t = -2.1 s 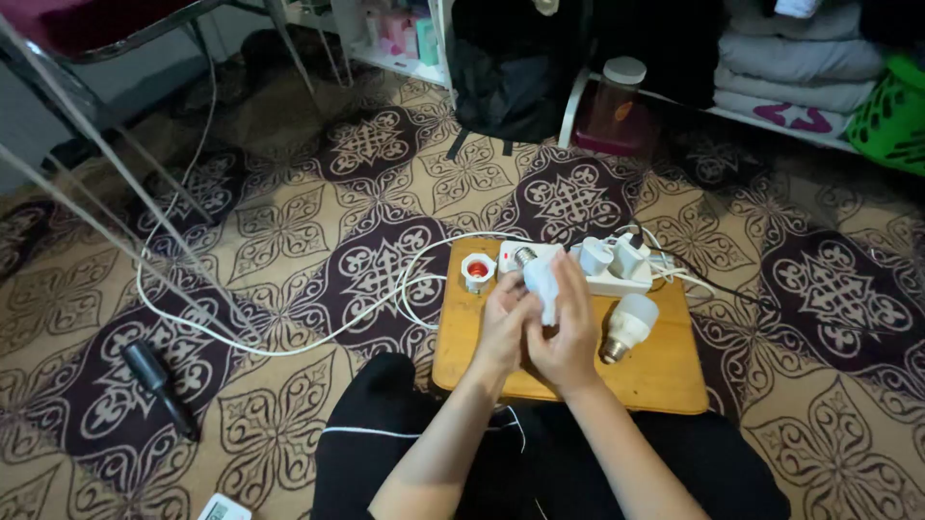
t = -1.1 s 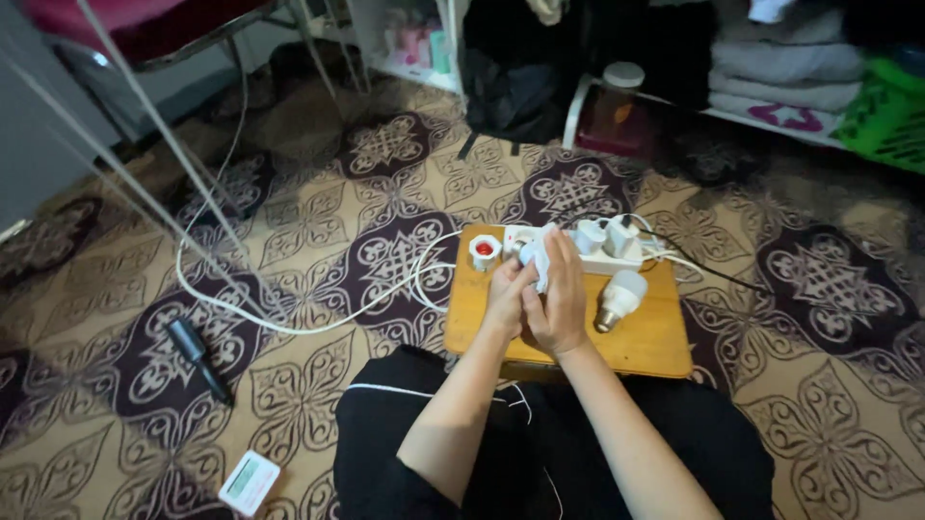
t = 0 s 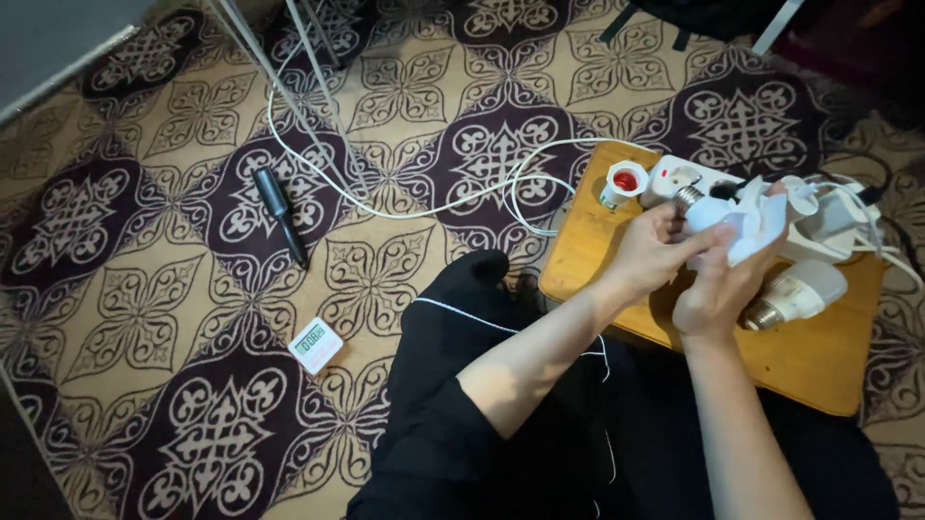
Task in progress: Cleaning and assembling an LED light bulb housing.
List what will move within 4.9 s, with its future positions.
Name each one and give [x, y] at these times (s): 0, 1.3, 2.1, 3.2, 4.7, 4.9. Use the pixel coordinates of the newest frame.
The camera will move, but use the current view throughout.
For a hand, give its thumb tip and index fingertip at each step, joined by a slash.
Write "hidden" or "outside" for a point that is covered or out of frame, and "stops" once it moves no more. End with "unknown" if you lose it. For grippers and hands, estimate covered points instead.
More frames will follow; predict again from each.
small LED bulb with bluish dome: [710, 215] [704, 213] [709, 213] [722, 216] [739, 224] [729, 223]
white wiping tissue: [756, 224] [757, 225] [759, 225] [764, 234] [798, 222] [790, 226]
left hand: [715, 234]/[711, 218] [704, 226]/[713, 217] [704, 223]/[719, 219] [716, 221]/[735, 211] [755, 263]/[757, 203] [743, 256]/[741, 208]
right hand: [720, 246]/[778, 193] [768, 240]/[777, 200] [745, 232]/[767, 193] [762, 236]/[762, 205] [816, 247]/[812, 197] [793, 250]/[816, 199]

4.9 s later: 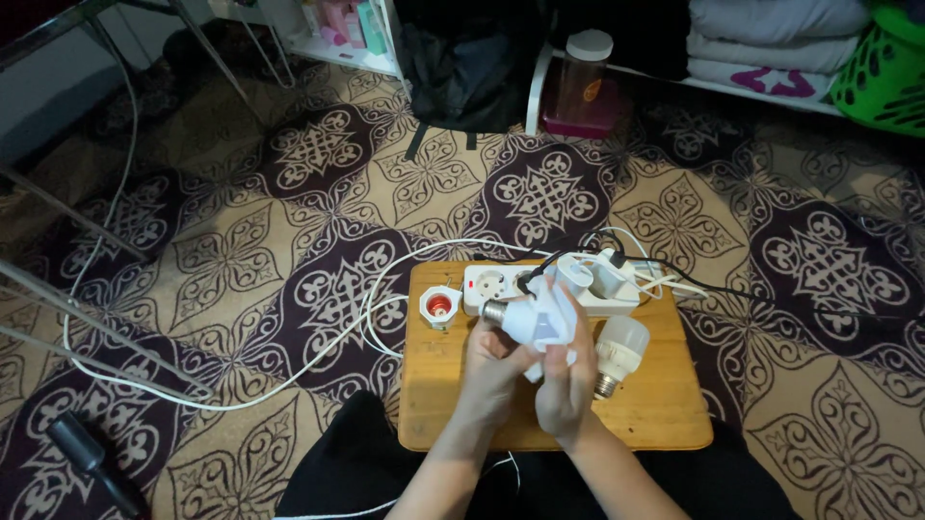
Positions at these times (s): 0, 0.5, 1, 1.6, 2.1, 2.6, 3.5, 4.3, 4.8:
small LED bulb with bluish dome: [523, 319] [531, 313] [521, 306] [518, 310] [526, 327] [542, 334] [515, 320] [522, 319] [510, 319]
white wiping tissue: [552, 319] [565, 317] [532, 332] [528, 330] [568, 307] [585, 318] [551, 321] [560, 322] [546, 329]
left hand: [543, 345]/[528, 301] [544, 342]/[526, 288] [522, 335]/[515, 293] [519, 338]/[517, 295] [532, 343]/[525, 298] [551, 351]/[542, 313] [526, 331]/[509, 297] [525, 332]/[511, 293] [516, 326]/[504, 306]
right hand: [559, 344]/[563, 287] [565, 335]/[554, 298] [542, 347]/[529, 304] [534, 340]/[526, 303] [571, 322]/[567, 297] [597, 325]/[585, 301] [558, 322]/[550, 299] [573, 319]/[556, 309] [552, 329]/[550, 312]

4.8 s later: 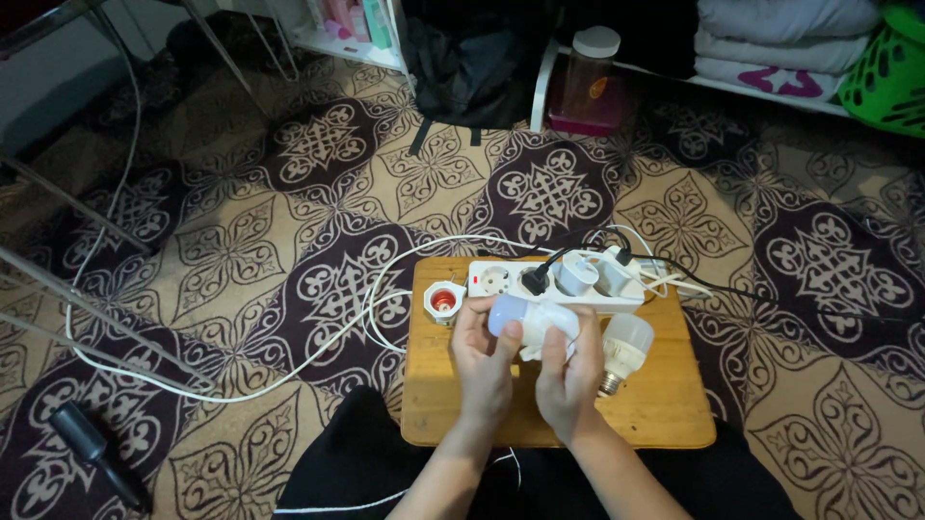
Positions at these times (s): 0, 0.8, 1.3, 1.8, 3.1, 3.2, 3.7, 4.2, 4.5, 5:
left hand: [517, 324]/[506, 304] [512, 321]/[501, 289] [505, 319]/[499, 305] [513, 324]/[502, 305] [527, 331]/[510, 286] [514, 323]/[502, 291] [525, 339]/[506, 280] [509, 330]/[501, 287] [501, 318]/[496, 298] [516, 325]/[496, 300]
right hand: [554, 327]/[552, 310] [552, 320]/[549, 301] [538, 335]/[548, 304] [547, 329]/[547, 309] [563, 312]/[545, 311] [544, 325]/[544, 303] [567, 318]/[564, 300] [550, 318]/[541, 301] [521, 339]/[531, 324] [547, 320]/[536, 302]

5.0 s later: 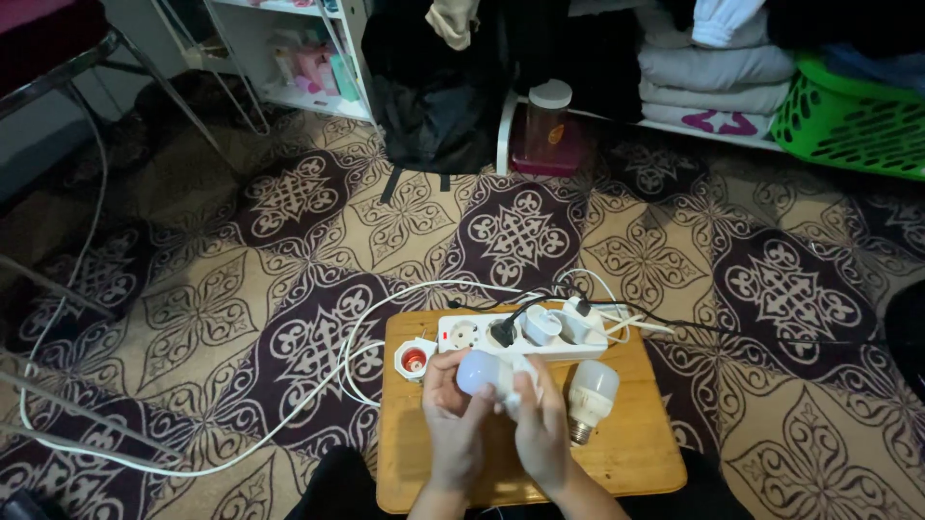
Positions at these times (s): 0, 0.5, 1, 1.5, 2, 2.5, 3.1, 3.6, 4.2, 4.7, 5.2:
small LED bulb with bluish dome: [483, 374] [488, 373] [477, 369] [478, 370] [466, 375] [472, 387] [498, 385] [500, 386] [498, 386] [503, 386] [505, 390]
white wiping tissue: [519, 380] [527, 379] [504, 389] [506, 388] [523, 377] [531, 358] [498, 379] [497, 378] [492, 381] [503, 389] [517, 384]
left hand: [490, 384]/[469, 358] [494, 386]/[477, 351] [480, 376]/[472, 357] [485, 374]/[475, 355] [447, 381]/[444, 337] [427, 378]/[455, 337] [511, 393]/[504, 364] [499, 386]/[500, 365] [491, 377]/[499, 362] [496, 380]/[501, 363] [494, 378]/[503, 370]
right hand: [521, 376]/[510, 356] [528, 372]/[513, 357] [502, 392]/[510, 368] [503, 393]/[506, 358] [531, 366]/[519, 356] [534, 365]/[531, 355] [508, 415]/[501, 363] [513, 405]/[500, 360] [502, 413]/[496, 362] [511, 415]/[502, 357] [522, 402]/[509, 349]

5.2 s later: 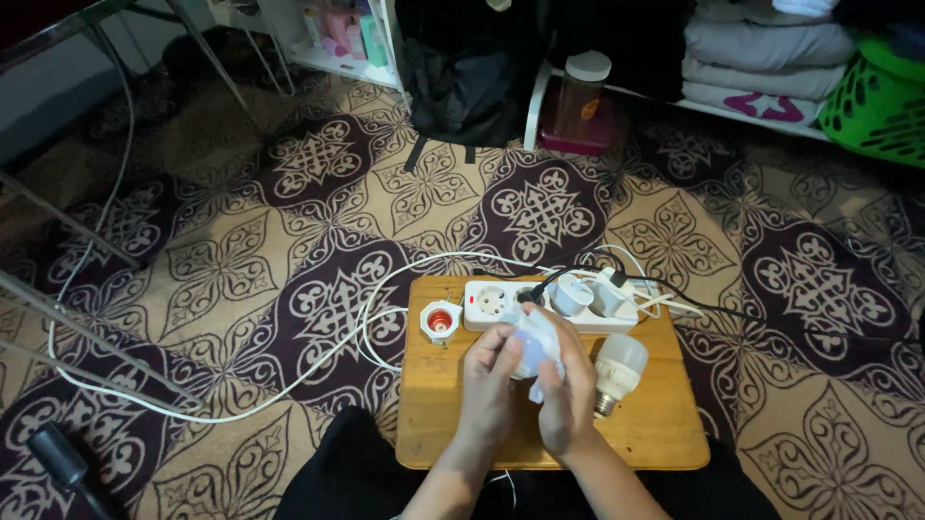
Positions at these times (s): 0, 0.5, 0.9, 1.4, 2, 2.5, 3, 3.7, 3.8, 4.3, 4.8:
white wiping tissue: [543, 345] [516, 345] [528, 348] [538, 349] [524, 349] [559, 368] [553, 362] [527, 343] [531, 343] [543, 345] [536, 345]
left hand: [517, 342]/[525, 335] [506, 339]/[517, 326] [515, 342]/[522, 332] [515, 344]/[521, 335] [515, 347]/[518, 335] [505, 337]/[517, 331] [537, 351]/[538, 344] [517, 342]/[524, 331] [519, 344]/[525, 334] [522, 346]/[522, 340] [505, 341]/[516, 337]
right hand: [549, 362]/[536, 313] [523, 376]/[518, 323] [538, 374]/[529, 315] [543, 356]/[531, 314] [528, 367]/[525, 329] [576, 376]/[547, 340] [578, 361]/[571, 353] [536, 366]/[534, 323] [537, 364]/[539, 320] [545, 362]/[542, 322] [547, 358]/[531, 319]

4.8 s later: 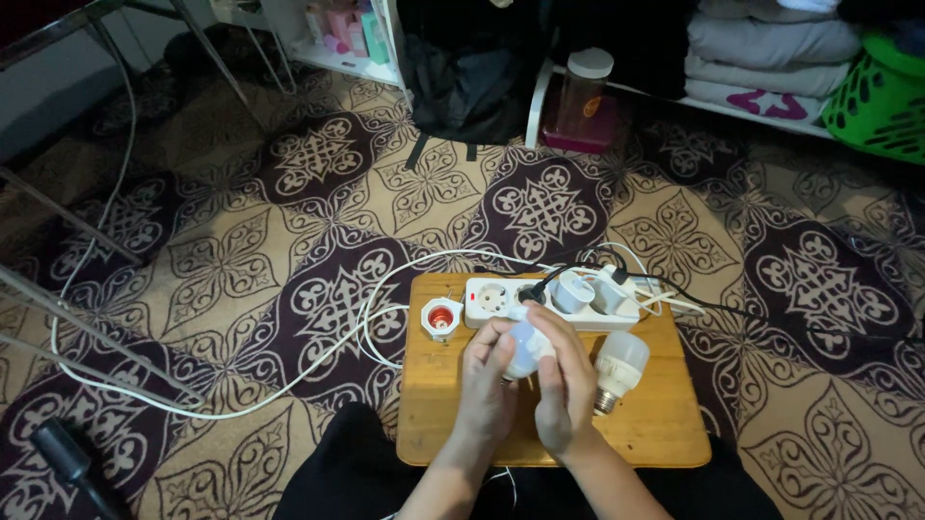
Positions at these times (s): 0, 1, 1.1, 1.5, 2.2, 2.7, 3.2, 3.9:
white wiping tissue: [536, 342] [536, 348] [539, 345] [532, 352] [541, 344] [519, 361] [517, 364] [511, 364]
right hand: [547, 355]/[532, 316] [538, 361]/[532, 316] [541, 361]/[533, 314] [543, 366]/[531, 318] [550, 360]/[535, 315] [533, 372]/[524, 327] [526, 380]/[524, 328] [523, 377]/[516, 332]

